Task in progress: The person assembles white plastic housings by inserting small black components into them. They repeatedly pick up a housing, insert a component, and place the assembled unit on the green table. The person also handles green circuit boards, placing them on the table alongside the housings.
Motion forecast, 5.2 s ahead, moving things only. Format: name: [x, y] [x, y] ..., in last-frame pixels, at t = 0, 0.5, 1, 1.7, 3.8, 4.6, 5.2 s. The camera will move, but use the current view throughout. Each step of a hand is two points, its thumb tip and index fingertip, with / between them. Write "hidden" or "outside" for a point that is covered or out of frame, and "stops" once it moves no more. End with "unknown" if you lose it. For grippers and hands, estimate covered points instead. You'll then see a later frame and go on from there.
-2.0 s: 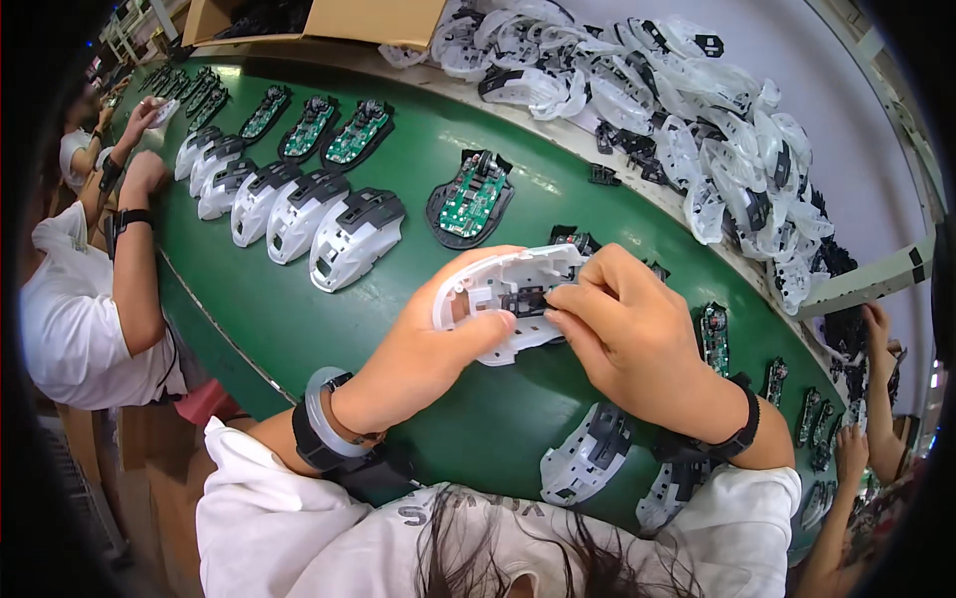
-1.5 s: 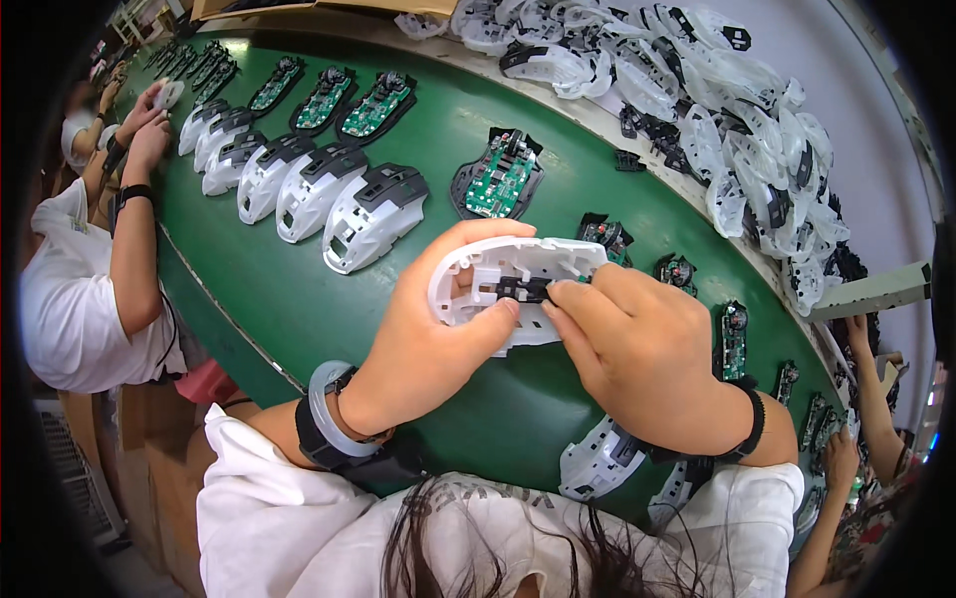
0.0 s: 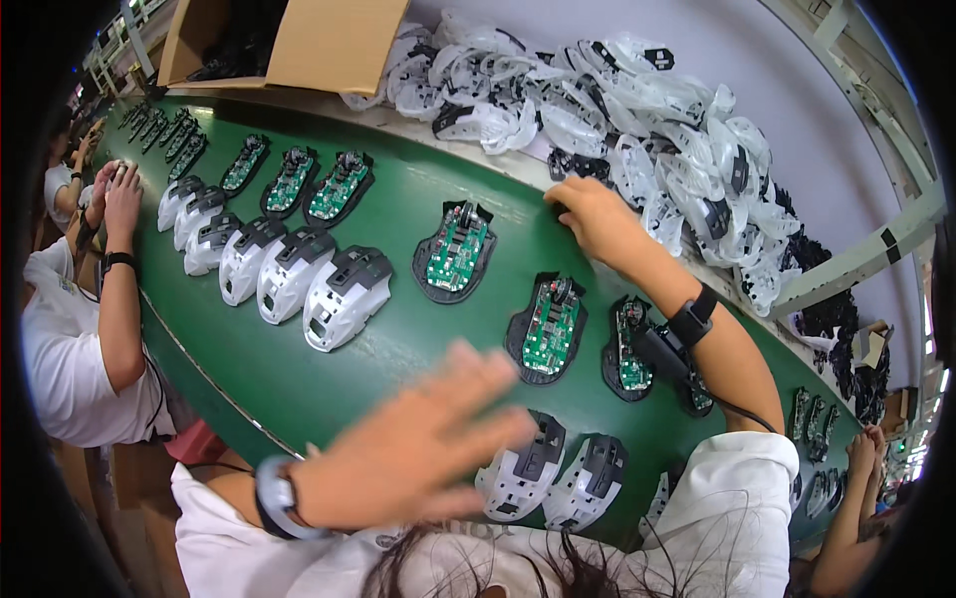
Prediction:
white mouse housing with dark panel: [347, 298] [307, 304] [408, 304] [401, 325] [466, 445] [464, 450] [432, 462]
white mouse housing with dark panel: [294, 274] [294, 274] [294, 274] [294, 274] [310, 342] [321, 298] [343, 300]
small black plastic insert: hidden hidden [562, 167] [429, 325] hidden hidden hidden
left hand: [468, 495]/[527, 420] [301, 347]/[314, 292] [367, 291]/[433, 271] [422, 347]/[428, 276] [271, 336]/[275, 275] [474, 479]/[484, 364] [340, 312]/[331, 228]
right hand: [564, 217]/[548, 200] [796, 153]/[801, 126] [574, 169]/[565, 156] [462, 339]/[459, 320] [541, 442]/[498, 371] [529, 465]/[487, 400] [560, 151]/[564, 150]

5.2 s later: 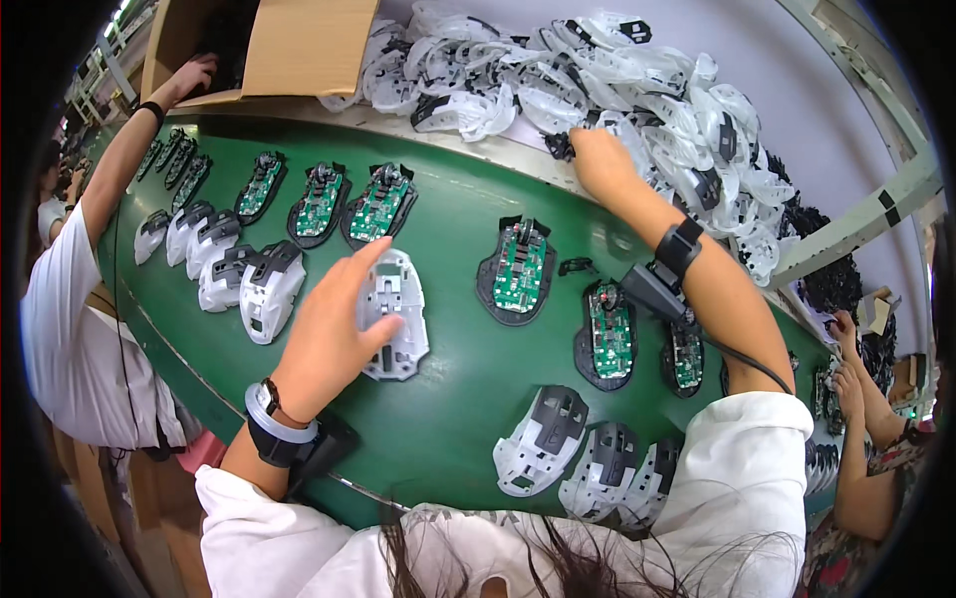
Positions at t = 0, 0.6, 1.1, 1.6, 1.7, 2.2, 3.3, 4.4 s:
white mouse housing with dark panel: [388, 314] [461, 343] [450, 345] [449, 346] [448, 344] [454, 351] [519, 483] [519, 483]
white mouse housing with dark panel: [270, 290] [270, 290] [270, 290] [270, 290] [270, 290] [270, 290] [284, 285] [418, 354]
small black plastic insert: [577, 266] [577, 266] [577, 266] [577, 266] [577, 266] [577, 266] [563, 266] [411, 354]
small black plastic insert: [562, 145] [563, 309] [457, 341] [455, 342] [454, 341] [456, 350] hidden hidden
left hand: [388, 326]/[373, 245] [431, 323]/[433, 301] [459, 358]/[458, 290] [447, 352]/[436, 287] [440, 345]/[424, 288] [423, 363]/[422, 348] [286, 324]/[293, 268] [422, 380]/[425, 290]
right hand: [576, 151]/[579, 149] [569, 309]/[545, 292] [488, 354]/[496, 336] [483, 361]/[469, 288] [479, 355]/[470, 303] [460, 358]/[458, 320] [552, 314]/[558, 296] [463, 369]/[478, 350]

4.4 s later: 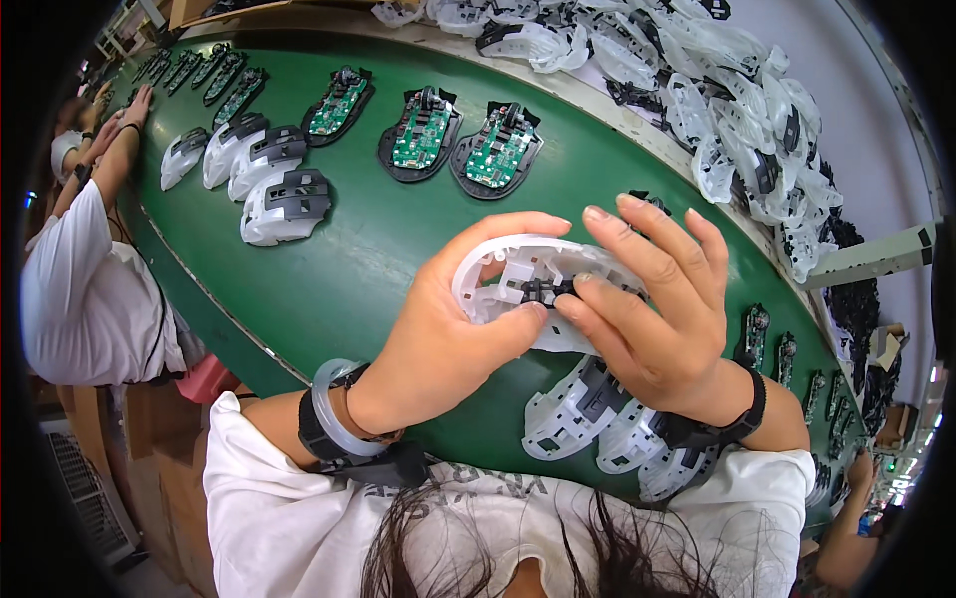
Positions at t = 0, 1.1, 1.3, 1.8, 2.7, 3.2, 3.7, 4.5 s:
white mouse housing with dark panel: [541, 292] [557, 313] [550, 324] [538, 364] [539, 372] [565, 359] [536, 332] [542, 334]
white mouse housing with dark panel: [285, 206] [285, 206] [285, 206] [285, 206] [322, 280] [324, 305] stops
small black plastic insert: [545, 292] [561, 310] [551, 320] hidden hidden hidden hidden hidden
small black plastic insert: hidden hidden hidden hidden [672, 125] [643, 270] [581, 258] [598, 272]
left hand: [542, 319]/[551, 227] [506, 321]/[520, 301] [505, 330]/[515, 306] [441, 331]/[454, 304] [318, 319]/[328, 234] [542, 407]/[545, 304] [527, 381]/[546, 280] [519, 374]/[537, 265]
right hand: [575, 311]/[597, 295] [574, 314]/[547, 289] [564, 320]/[539, 292] [564, 314]/[569, 292] [671, 139]/[670, 121] [639, 290]/[639, 275] [569, 278]/[577, 259] [579, 290]/[594, 267]

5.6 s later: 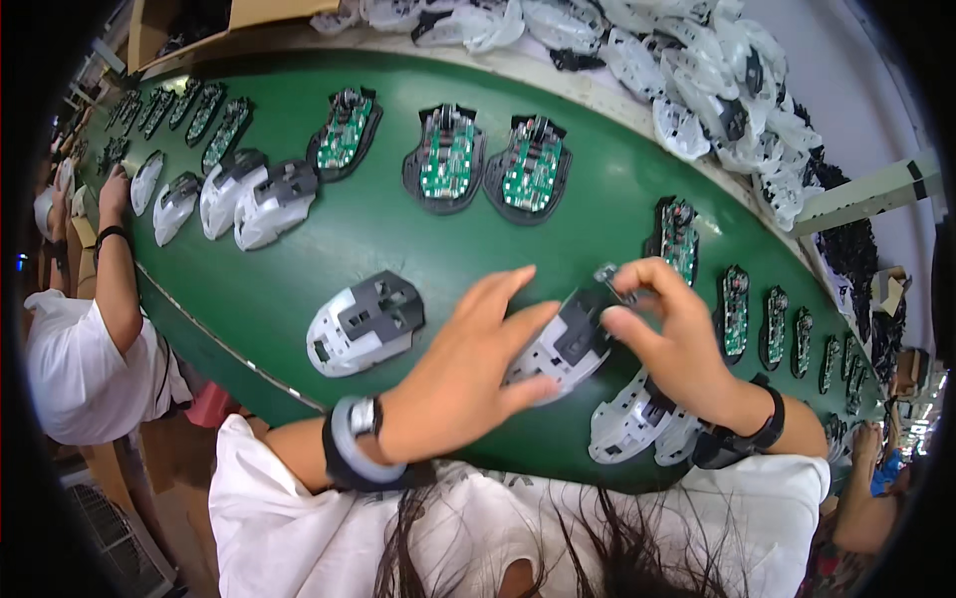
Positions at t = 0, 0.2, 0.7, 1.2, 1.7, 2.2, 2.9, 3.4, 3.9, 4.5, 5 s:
white mouse housing with dark panel: [568, 344] [581, 374] stops
white mouse housing with dark panel: [364, 323] [390, 313] [492, 252] [482, 259] [470, 272] [440, 268] [490, 356] stops
white mouse housing with dark panel: [275, 203] [275, 203] [275, 203] [275, 203] [275, 203] [275, 203] [275, 203] [279, 215] [404, 235] [408, 214] [399, 206]
small black plastic insert: [612, 278] [678, 287] [513, 256] [487, 258] [482, 270] hidden hidden hidden hidden hidden hidden
small black plastic insert: hidden hidden hidden hidden hidden hidden hidden hidden [581, 69] [522, 68] [522, 68]
small black plastic insert: hidden hidden hidden hidden hidden hidden hidden hidden hidden [601, 65] [421, 213]
left hand: [548, 400]/[555, 298] [391, 382]/[375, 271] [485, 257]/[520, 209] [478, 276]/[490, 217] [466, 291]/[502, 240] [473, 290]/[495, 246] [447, 446]/[515, 340] [253, 210]/[280, 166] [373, 227]/[429, 183] [375, 200]/[409, 159] [384, 211]/[410, 142]
right hand: [620, 315]/[632, 283] [678, 302]/[689, 290] [534, 273]/[543, 248] [532, 285]/[525, 257] [521, 304]/[472, 224] [489, 330]/[467, 304] [564, 49]/[542, 41] [590, 84]/[577, 73] [634, 115]/[621, 93] [590, 56]/[609, 67] [439, 225]/[453, 196]

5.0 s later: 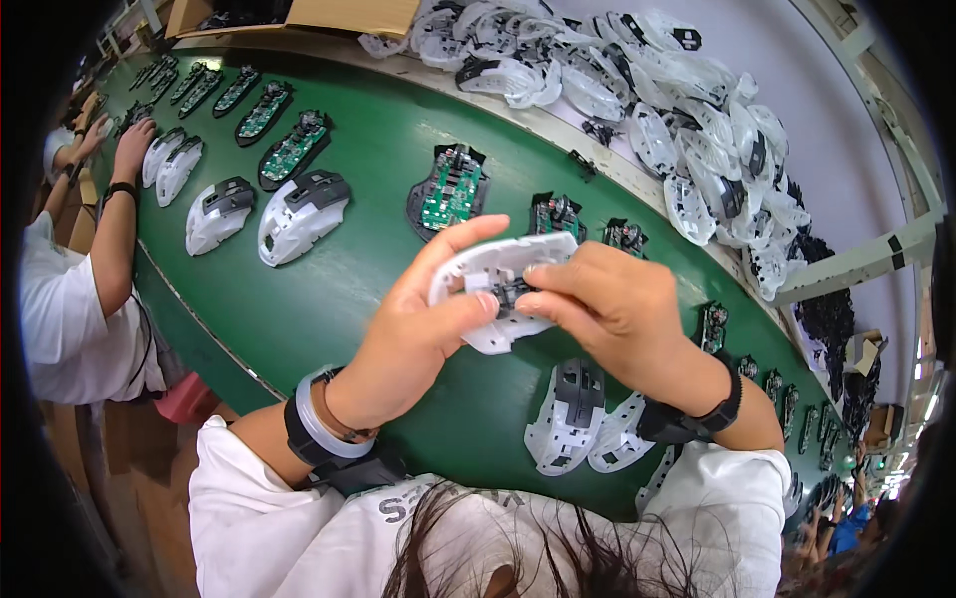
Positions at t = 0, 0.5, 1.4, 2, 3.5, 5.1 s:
white mouse housing with dark panel: [500, 287] [486, 301] [499, 314] [512, 403] [528, 416] [566, 432]
white mouse housing with dark panel: [302, 217] [302, 217] [302, 217] [302, 217] [302, 217] [485, 300]
small black plastic insert: [583, 163] [583, 163] [583, 163] [583, 163] [584, 423] [490, 291]
small black plastic insert: [512, 293] [496, 298] [494, 312] hidden hidden hidden
left hand: [496, 294]/[503, 226] [482, 312]/[496, 239] [466, 319]/[470, 302] [472, 401]/[480, 365] [541, 477]/[545, 356] [482, 319]/[506, 254]
right hand: [527, 305]/[541, 283] [558, 327]/[557, 263] [504, 316]/[510, 306] [534, 346]/[571, 361] [579, 428]/[568, 419] [535, 325]/[536, 299]

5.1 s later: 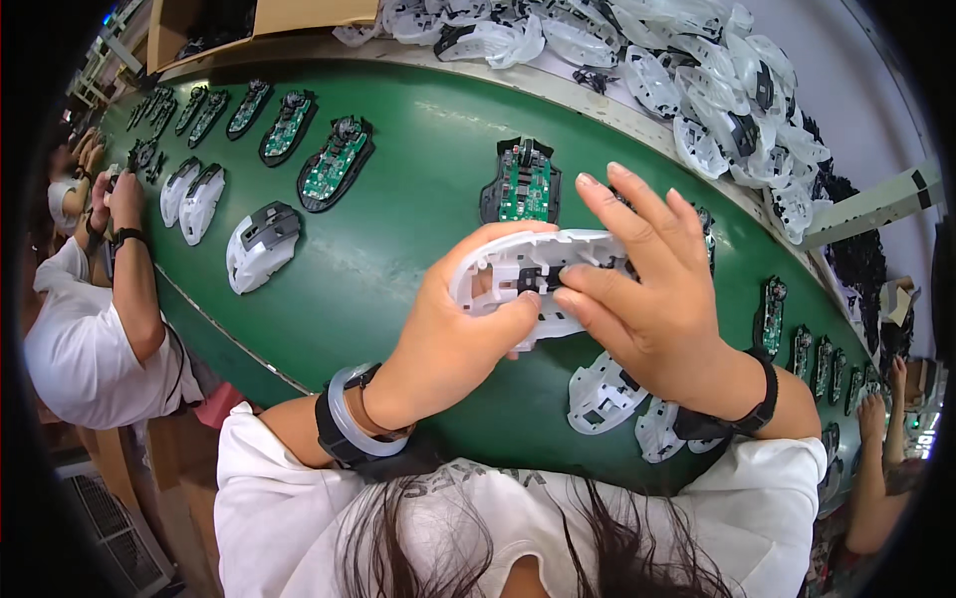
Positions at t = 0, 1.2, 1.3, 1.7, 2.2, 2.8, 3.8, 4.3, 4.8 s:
white mouse housing with dark panel: [535, 284] [537, 391] stops
white mouse housing with dark panel: [263, 247] [263, 247] [263, 247] [255, 244] [440, 253] [425, 262] [399, 253] [411, 266] [401, 287]
small black plastic insert: hidden hidden hidden hidden [596, 186] [455, 254] [438, 254] [438, 267] [434, 288]
left hand: [534, 301]/[547, 236] [450, 417]/[496, 324] [325, 305]/[316, 205] [235, 239]/[260, 204] [423, 243]/[478, 234] [451, 289]/[474, 227] [417, 275]/[451, 231] [419, 286]/[450, 248] [417, 296]/[445, 265]
right hand: [583, 300]/[582, 276] [579, 73]/[572, 63] [578, 77]/[568, 69] [569, 71]/[563, 68] [587, 181]/[595, 162] [515, 271]/[475, 240] [485, 277]/[443, 214] [464, 284]/[469, 237] [462, 309]/[426, 246]

